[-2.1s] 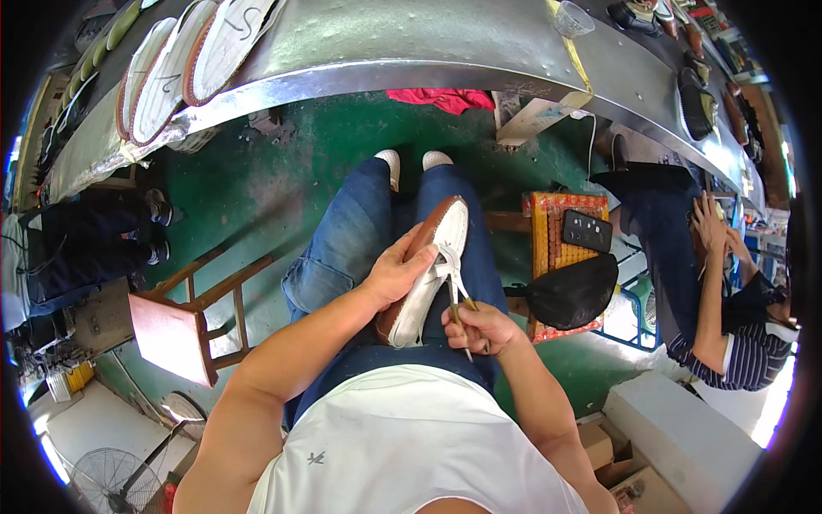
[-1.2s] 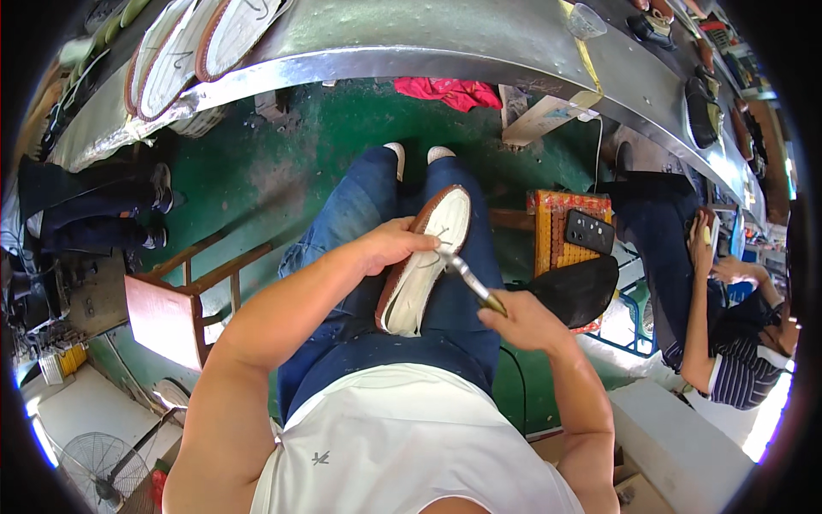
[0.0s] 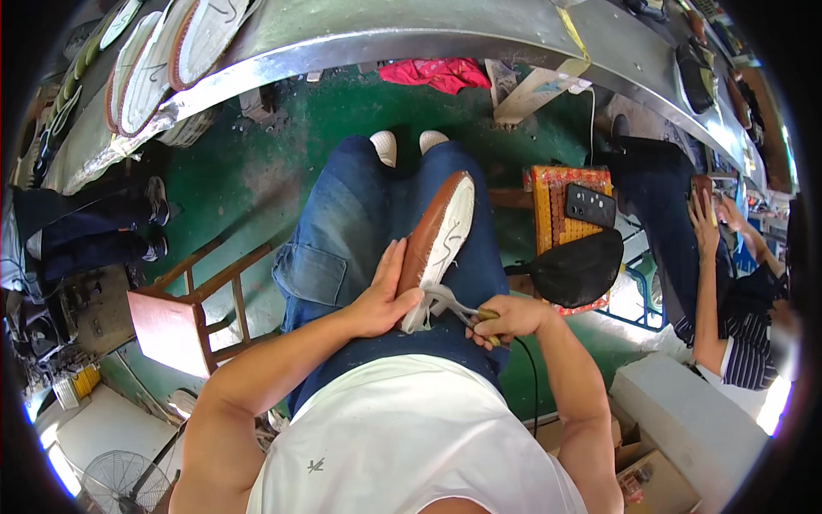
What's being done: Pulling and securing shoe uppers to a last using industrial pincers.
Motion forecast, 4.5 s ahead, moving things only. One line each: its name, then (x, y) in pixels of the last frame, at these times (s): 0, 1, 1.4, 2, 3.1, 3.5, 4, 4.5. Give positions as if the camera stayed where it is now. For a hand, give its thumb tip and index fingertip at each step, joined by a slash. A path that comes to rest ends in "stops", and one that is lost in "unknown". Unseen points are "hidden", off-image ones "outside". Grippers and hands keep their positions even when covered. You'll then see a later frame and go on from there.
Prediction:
metal lasting pincers: (457, 308) (475, 255) (484, 217) (478, 214) (417, 252) (412, 215) (407, 228) (440, 322)
brown shoe on last: (437, 251) (379, 102) outside outside stops
brown shoe on last: (208, 36) (208, 36) (208, 36) (224, 50) (389, 252) (389, 240) (396, 233) (434, 235)
left hand: (415, 287)/(400, 236) (326, 160)/(353, 109) outside outside (376, 229)/(374, 166) (366, 200)/(369, 157) (376, 191)/(381, 145) (414, 274)/(393, 202)
right hand: (474, 331)/(471, 337) (484, 270)/(469, 282) (498, 229)/(474, 248) (491, 225)/(470, 247) (428, 294)/(416, 288) (422, 243)/(424, 246) (422, 247)/(399, 258) (480, 287)/(444, 304)

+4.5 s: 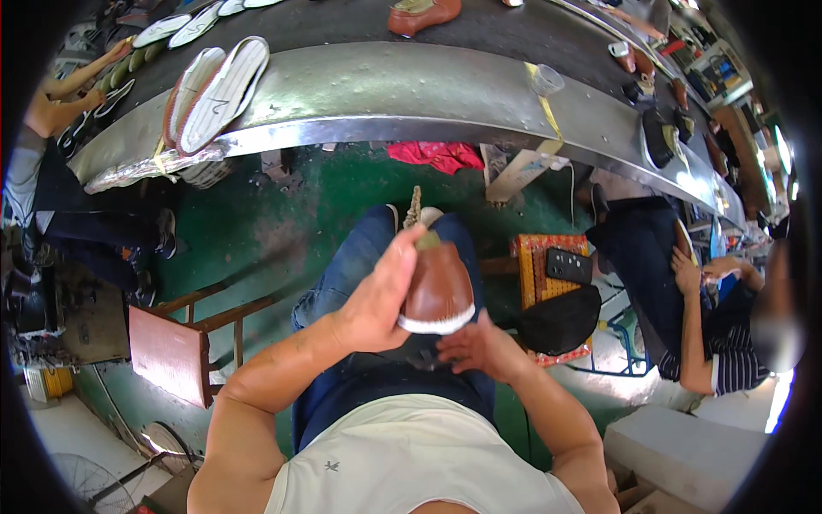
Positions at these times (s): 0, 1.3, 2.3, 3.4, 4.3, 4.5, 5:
metal lasting pincers: (430, 360) (430, 360) (430, 360) (443, 322) (430, 312) (420, 314) (456, 290)
brown shoe on last: (435, 283) (431, 275) (424, 267) (423, 300) (427, 300) stops
left hand: (421, 307)/(416, 238) (436, 306)/(420, 243) (422, 290)/(404, 229) (408, 325)/(410, 287) (398, 289)/(412, 288) (389, 280)/(402, 283) (415, 301)/(419, 271)
right hand: (473, 324)/(442, 342) (450, 267)/(449, 246) (428, 295)/(425, 224) (467, 341)/(466, 316) (454, 338)/(463, 329) (439, 342)/(443, 329) (468, 320)/(474, 319)

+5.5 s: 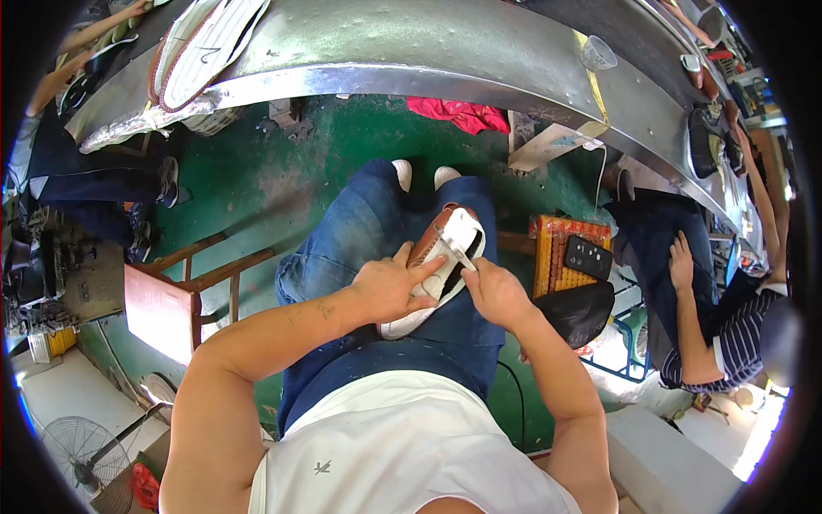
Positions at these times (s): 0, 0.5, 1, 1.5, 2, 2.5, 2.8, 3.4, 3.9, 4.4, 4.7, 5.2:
metal lasting pincers: (460, 257) (444, 280) (504, 290) (473, 283) (474, 272) (474, 260) (457, 270) (472, 277) (508, 240) (487, 249) (458, 294) (455, 311)
brown shoe on last: (437, 270) (434, 273) (431, 251) (440, 261) (447, 262) (443, 266) (437, 256) (434, 265) (432, 265) (428, 266) (431, 269) (433, 273)
left hand: (427, 297)/(442, 256) (412, 303)/(400, 260) (428, 271)/(424, 186) (421, 260)/(442, 215) (438, 246)/(430, 243) (432, 224)/(444, 233) (439, 232)/(441, 218) (455, 242)/(447, 228) (455, 238)/(443, 228) (453, 246)/(446, 231) (457, 244)/(447, 233) (453, 261)/(439, 231)
right hand: (465, 273)/(476, 274) (453, 303)/(457, 303) (510, 297)/(489, 302) (472, 319)/(473, 308) (479, 306)/(481, 308) (481, 286)/(495, 284) (455, 289)/(464, 288) (480, 301)/(464, 301) (512, 266)/(509, 276) (487, 280)/(493, 291) (475, 320)/(477, 295) (465, 338)/(472, 332)

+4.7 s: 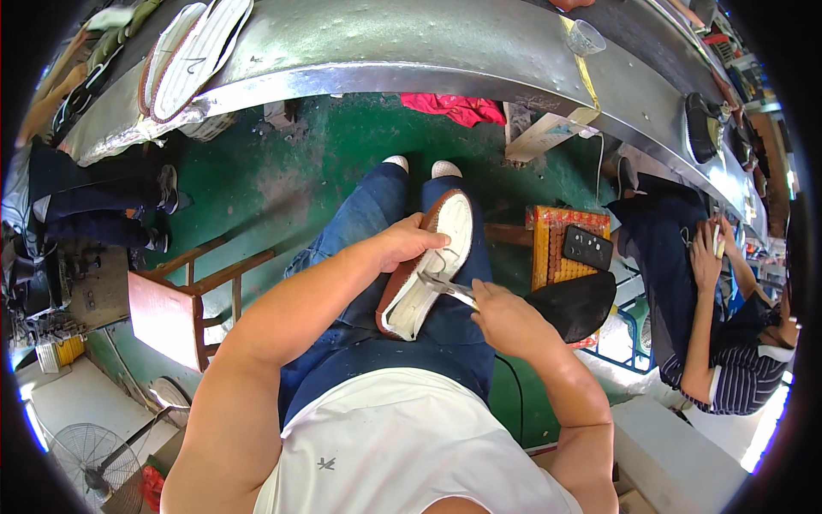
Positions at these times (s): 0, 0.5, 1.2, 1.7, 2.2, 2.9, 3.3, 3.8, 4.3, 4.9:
metal lasting pincers: (452, 290) (451, 308) (448, 325) (435, 343) (477, 278) (485, 248) (486, 243) (474, 271) (440, 297) (414, 247)
brown shoe on last: (425, 266) (427, 271) (433, 269) (438, 264) (421, 263) outside outside stops
brown shoe on last: (200, 57) (200, 57) (200, 57) (200, 57) (200, 57) (200, 57) (218, 44) (208, 91) (385, 290) (376, 272)
left hand: (451, 240)/(442, 229) (447, 258)/(434, 227) (433, 278)/(417, 227) (426, 291)/(404, 236) (408, 293)/(403, 248) outside (244, 13)/(236, 5) (242, 125)/(221, 33) (384, 255)/(384, 205) (365, 228)/(365, 196)
right hand: (470, 316)/(472, 291) (461, 334)/(468, 328) (452, 350)/(456, 354) (463, 357)/(468, 351) (471, 299)/(471, 306) (488, 265)/(476, 276) (489, 254)/(477, 268) (466, 297)/(464, 291) (439, 341)/(432, 322) (417, 275)/(424, 261)

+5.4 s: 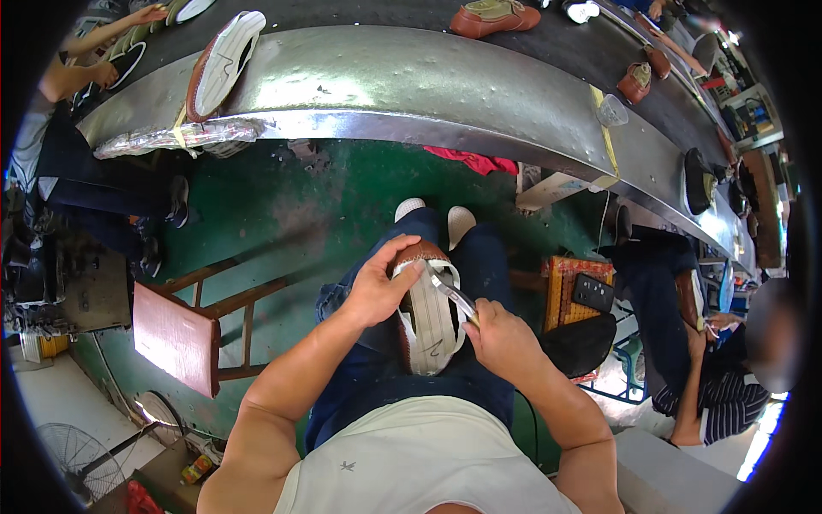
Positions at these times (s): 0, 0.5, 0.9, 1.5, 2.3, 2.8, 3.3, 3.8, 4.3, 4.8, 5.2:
metal lasting pincers: (455, 296) (451, 270) (480, 304) (496, 357) (492, 343) (493, 316) (492, 299) (525, 330) (500, 344) (490, 322) (484, 319)
brown shoe on last: (428, 310) (426, 308) (440, 306) (470, 321) (464, 318) (471, 316) (469, 312) (481, 304) (474, 305) (472, 306) (465, 297)
left hand: (419, 271)/(417, 241) (419, 283)/(408, 237) (418, 324)/(409, 277) (443, 355)/(438, 300) (437, 311)/(438, 297) (455, 328)/(469, 300) (453, 332)/(457, 295) (439, 342)/(453, 281) (461, 318)/(461, 287) (450, 306)/(449, 286) (458, 295)/(446, 264)
right hand: (467, 327)/(478, 311) (455, 302)/(468, 294) (461, 331)/(467, 328) (505, 376)/(510, 352) (502, 372)/(503, 342) (505, 343)/(511, 332) (498, 321)/(505, 320) (521, 347)/(509, 350) (503, 376)/(503, 355) (504, 350)/(512, 340) (487, 345)/(493, 324)

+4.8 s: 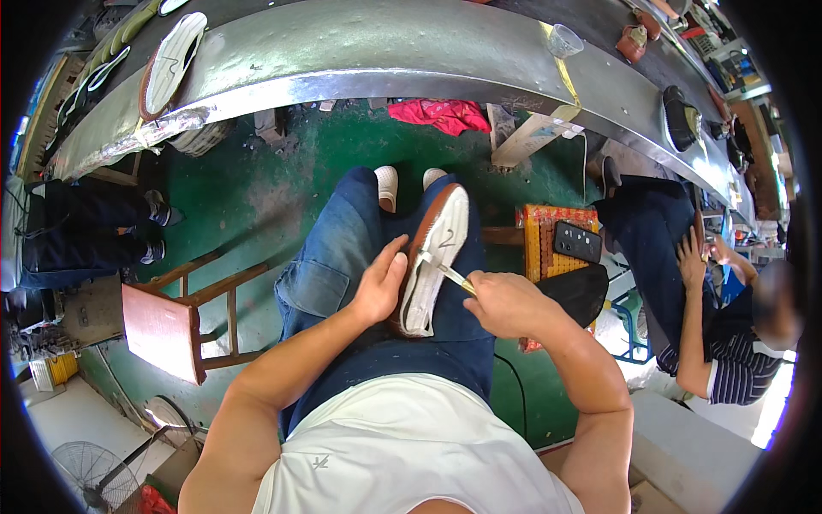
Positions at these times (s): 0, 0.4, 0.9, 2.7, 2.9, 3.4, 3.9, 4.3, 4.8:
metal lasting pincers: (452, 275) (446, 269) (439, 248) (426, 318) (440, 322) (478, 292) (458, 370) stops
brown shoe on last: (432, 260) (426, 252) (424, 252) (423, 262) (429, 260) (417, 260) (412, 263) (413, 257) (419, 272)
left hand: (407, 262)/(408, 242) (417, 250)/(405, 221) (414, 254)/(411, 213) (426, 262)/(415, 223) (417, 289)/(401, 246) (405, 275)/(407, 249) (379, 234)/(423, 242) (384, 240)/(429, 238) (376, 209)/(407, 206)
right hand: (471, 306)/(481, 294) (454, 302)/(459, 278) (440, 280)/(435, 285) (448, 337)/(459, 319) (458, 339)/(468, 347) (475, 311)/(473, 324) (420, 332)/(447, 268) (411, 335)/(440, 251) (412, 324)/(424, 234)

